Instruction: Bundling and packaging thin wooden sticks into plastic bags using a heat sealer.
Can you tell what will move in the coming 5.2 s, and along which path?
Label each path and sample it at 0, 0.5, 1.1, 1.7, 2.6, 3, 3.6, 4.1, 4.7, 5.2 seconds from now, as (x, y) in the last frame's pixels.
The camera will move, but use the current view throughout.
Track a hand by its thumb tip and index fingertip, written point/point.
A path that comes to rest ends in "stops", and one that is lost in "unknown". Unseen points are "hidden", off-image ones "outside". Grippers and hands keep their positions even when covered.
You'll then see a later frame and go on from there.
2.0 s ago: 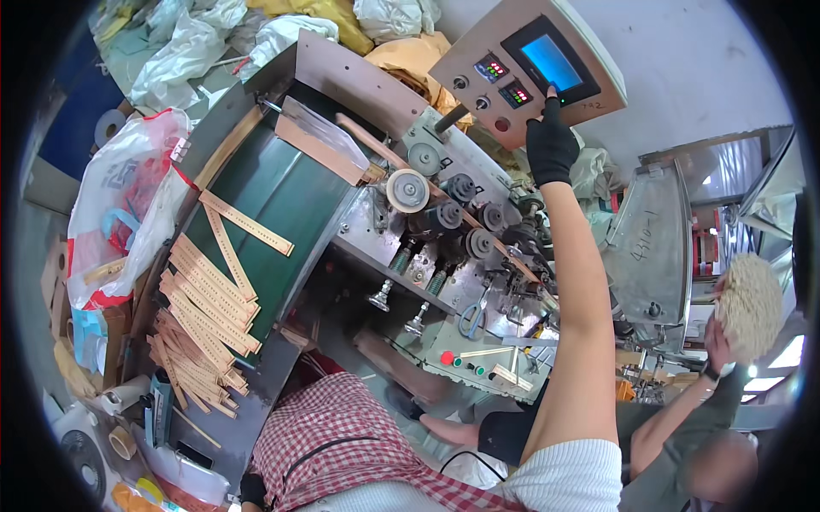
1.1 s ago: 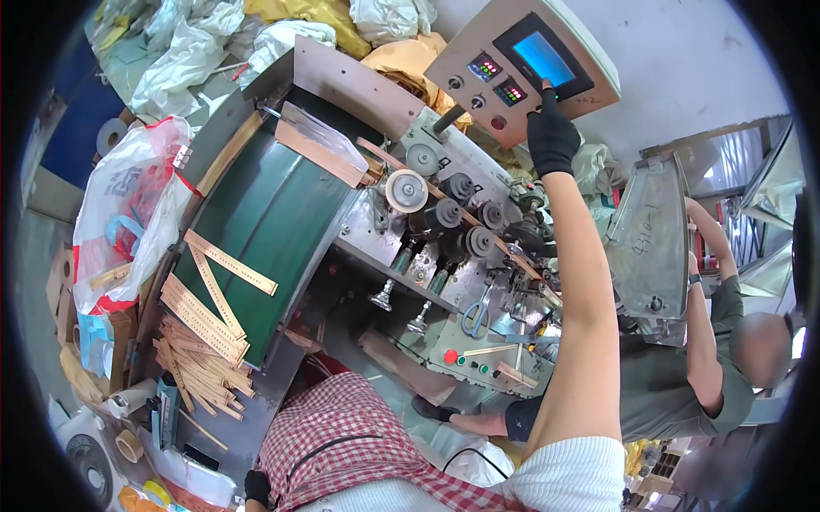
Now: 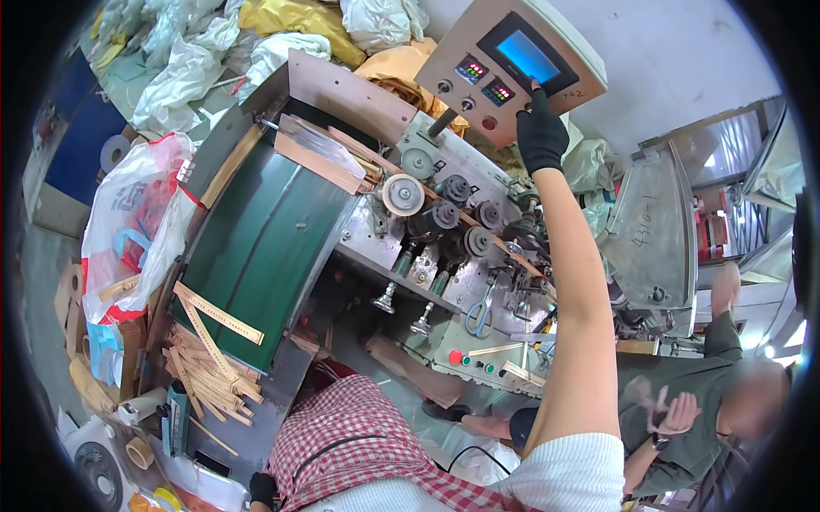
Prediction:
bundle of paper-wrapped wooden sticks: (213, 372) (213, 372) (213, 372) (213, 372) (218, 383) (221, 407) (110, 346) (108, 360) stops
left hand: (272, 482)/(271, 483) (270, 480)/(269, 480) (279, 473)/(272, 468) (268, 466)/(261, 466) (218, 382)/(223, 376) (225, 411)/(226, 401) (105, 361)/(112, 355) (238, 469)/(231, 457) (236, 467)/(224, 453) (262, 493)/(262, 495)
right hand: (525, 113)/(533, 81) (519, 117)/(531, 82) (391, 228)/(390, 214) (289, 411)/(275, 384) (228, 393)/(227, 369) (229, 421)/(227, 396) (121, 352)/(127, 329) (313, 456)/(317, 444) (391, 341)/(423, 312) (544, 81)/(584, 49)

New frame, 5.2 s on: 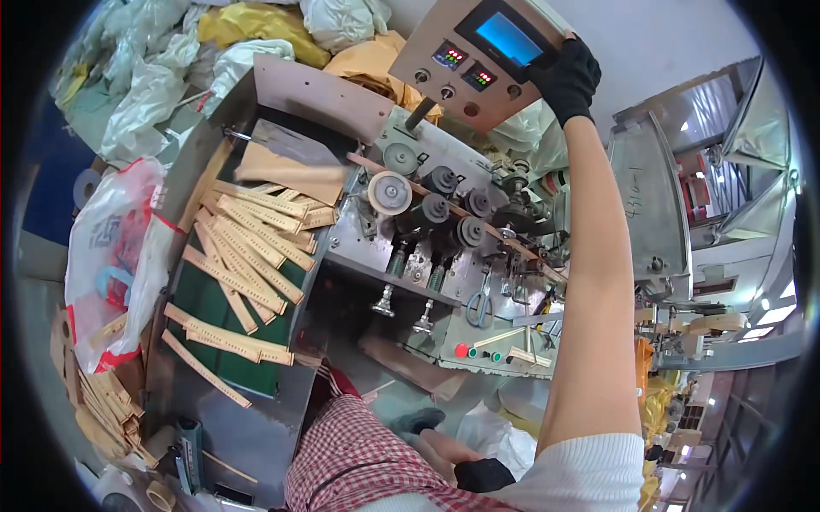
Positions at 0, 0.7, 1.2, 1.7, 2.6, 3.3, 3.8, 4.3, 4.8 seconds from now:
bundle of paper-wrapped wooden sticks: (246, 269) (246, 269) (246, 269) (246, 269) (246, 269) (246, 269) (246, 269) (246, 269) (233, 392)
left hand: outside (289, 492)/(288, 493) (294, 494)/(294, 496) (288, 490)/(288, 489) (293, 491)/(289, 493) (288, 488)/(292, 489) (276, 487)/(274, 487) (226, 412)/(208, 415) (220, 385)/(194, 394)
right hand: (529, 66)/(567, 32) (530, 68)/(574, 38) (531, 69)/(571, 38) (535, 64)/(566, 41) (541, 64)/(565, 52) (344, 226)/(331, 178) (260, 280)/(259, 239) (238, 255)/(246, 222) (225, 376)/(228, 350)

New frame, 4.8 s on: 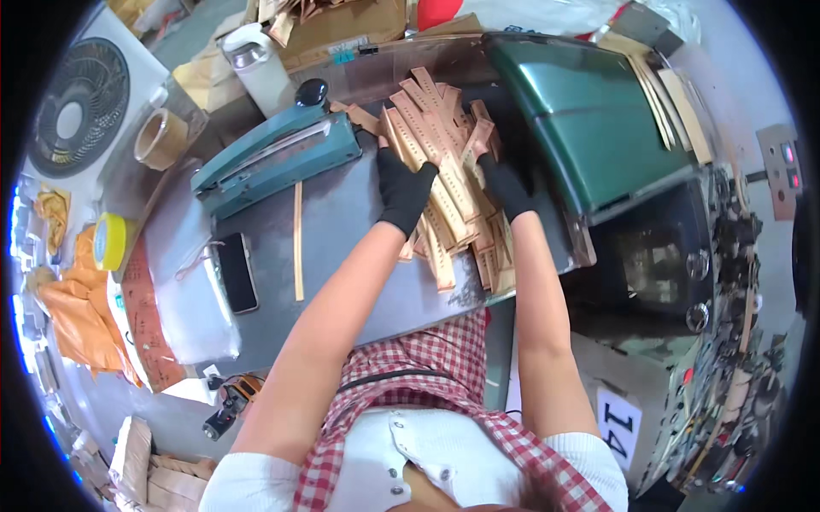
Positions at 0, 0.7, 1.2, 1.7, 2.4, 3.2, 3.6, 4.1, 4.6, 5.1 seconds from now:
bundle of paper-wrapped wooden sticks: (445, 179) (400, 267) (365, 268) (382, 274) (348, 257) (360, 268) (378, 246) (392, 241) (402, 232) (408, 257)
single paper-wrapped wooden stick: hidden hidden hidden (360, 306) (641, 381) hidden hidden hidden hidden hidden
left hand: (435, 160)/(380, 138) (376, 272)/(354, 254) (297, 260)/(281, 246) (331, 345)/(331, 341) (311, 265)/(291, 238) (359, 228)/(327, 203) (388, 197)/(358, 185) (396, 203)/(344, 179) (385, 176)/(339, 169) (412, 204)/(404, 198)
right hand: (462, 157)/(484, 150) (395, 284)/(414, 255) (398, 254)/(418, 231) (360, 327)/(366, 310) (651, 380)/(646, 375) (383, 236)/(414, 211) (371, 210)/(398, 194) (624, 92)/(657, 104) (460, 142)/(492, 102) (406, 232)/(407, 213)

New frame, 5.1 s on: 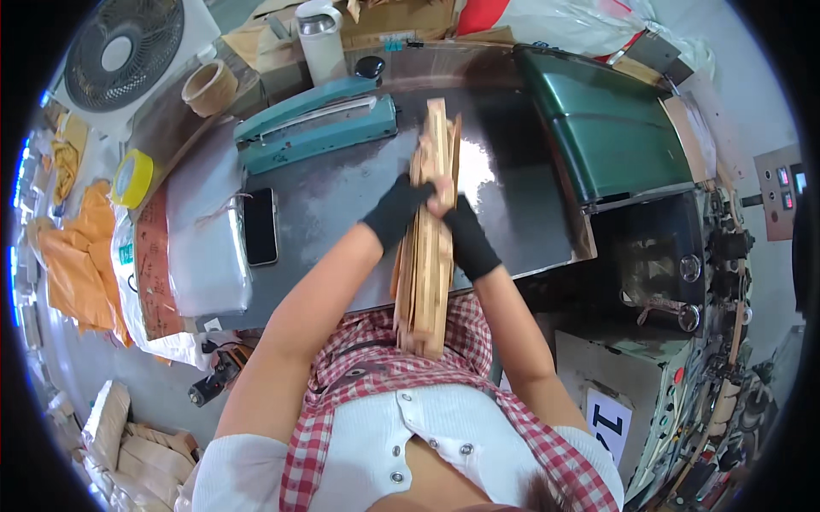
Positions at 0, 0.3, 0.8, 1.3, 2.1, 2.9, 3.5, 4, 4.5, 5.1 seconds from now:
bundle of paper-wrapped wooden sticks: (429, 230) (418, 240) (387, 169) (340, 212) (355, 222) (380, 231) (359, 179) (352, 172) (338, 271) (363, 281)
left hand: (440, 181)/(431, 178) (419, 200)/(424, 195) (376, 234)/(303, 161) (367, 268)/(321, 180) (351, 201)/(344, 188) (353, 197)/(336, 182) (381, 249)/(318, 163) (374, 244)/(308, 121) (311, 226)/(334, 199) (218, 280)/(205, 264)
right hand: (433, 204)/(433, 191) (419, 211)/(420, 204) (366, 269)/(361, 188) (337, 257)/(344, 173) (352, 222)/(373, 191) (434, 190)/(449, 187) (353, 255)/(375, 155) (338, 221)/(369, 101) (318, 210)/(307, 169) (335, 198)/(326, 199)

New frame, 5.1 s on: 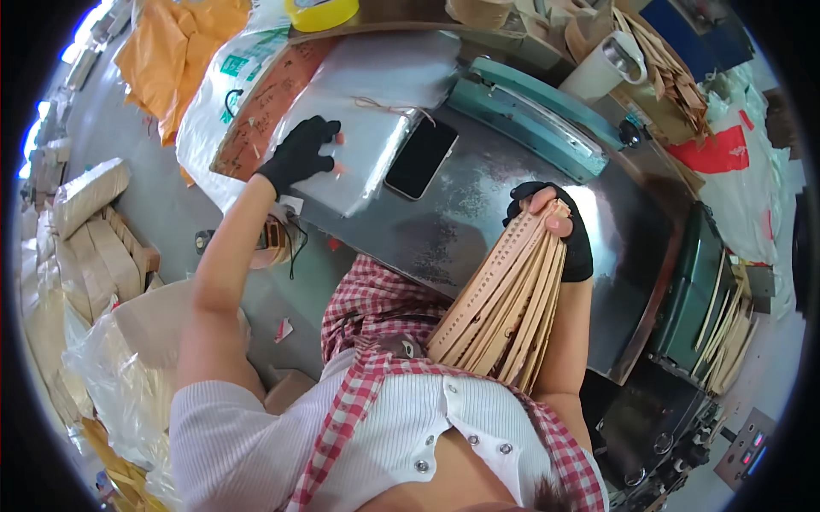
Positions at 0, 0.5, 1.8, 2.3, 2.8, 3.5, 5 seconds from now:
bundle of paper-wrapped wooden sticks: (509, 294) (497, 293) (480, 281) (485, 292) (481, 241) (478, 261) (488, 273)
clear plastic bag: (346, 147) (352, 145) (396, 147) (519, 178) (490, 219) (482, 251) (491, 266)
black smartphone: (420, 157) (420, 157) (420, 157) (420, 157) (420, 157) (425, 200) hidden
left hand: (334, 161)/(335, 138) (345, 144)/(341, 136) (394, 126)/(386, 134) (530, 277)/(541, 272) (444, 302)/(447, 301) (417, 235)/(412, 190) (392, 313)/(392, 302)
right hand: (557, 221)/(537, 208) (537, 212)/(521, 202) (496, 191)/(485, 191) (538, 201)/(537, 149) (491, 250)/(484, 238) (489, 327)/(494, 317) (475, 356)/(485, 350)

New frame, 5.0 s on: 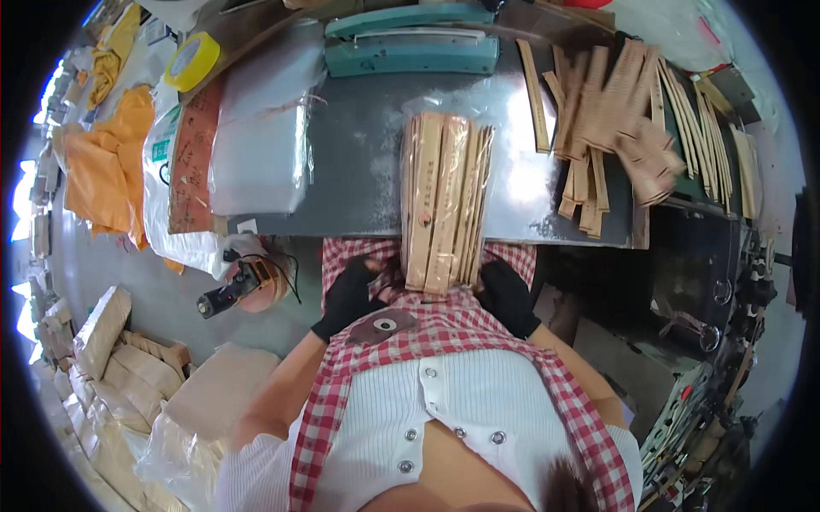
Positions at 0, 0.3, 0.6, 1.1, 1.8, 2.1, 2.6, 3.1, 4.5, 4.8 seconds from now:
bundle of paper-wrapped wooden sticks: (445, 202) (441, 177) (441, 80) (411, 147) (433, 138) (420, 131) (409, 134) (391, 150) (334, 173) (331, 169)
clear plastic bag: (445, 195) (443, 174) (443, 72) (405, 135) (435, 126) (420, 126) (409, 128) (391, 141) (334, 173) (331, 169)
teal heat sealer: (410, 42) (410, 42) (410, 42) (410, 42) (381, 31) (396, 43) (396, 48) stops
left hand: (377, 285)/(372, 275) (409, 246)/(411, 229) (345, 35)/(326, 21) (351, 125)/(357, 111) (432, 107)/(430, 93) (413, 100)/(407, 77) (363, 120)/(375, 117) (380, 179)/(371, 141) (374, 146)/(388, 106) (380, 141)/(388, 98)
right hand: (478, 286)/(483, 275) (472, 254)/(475, 242) (580, 49)/(575, 21) (448, 117)/(444, 93) outside (474, 27)/(478, 13) (469, 43)/(481, 18) (396, 170)/(418, 149) (716, 161)/(728, 171) (714, 145)/(720, 151)

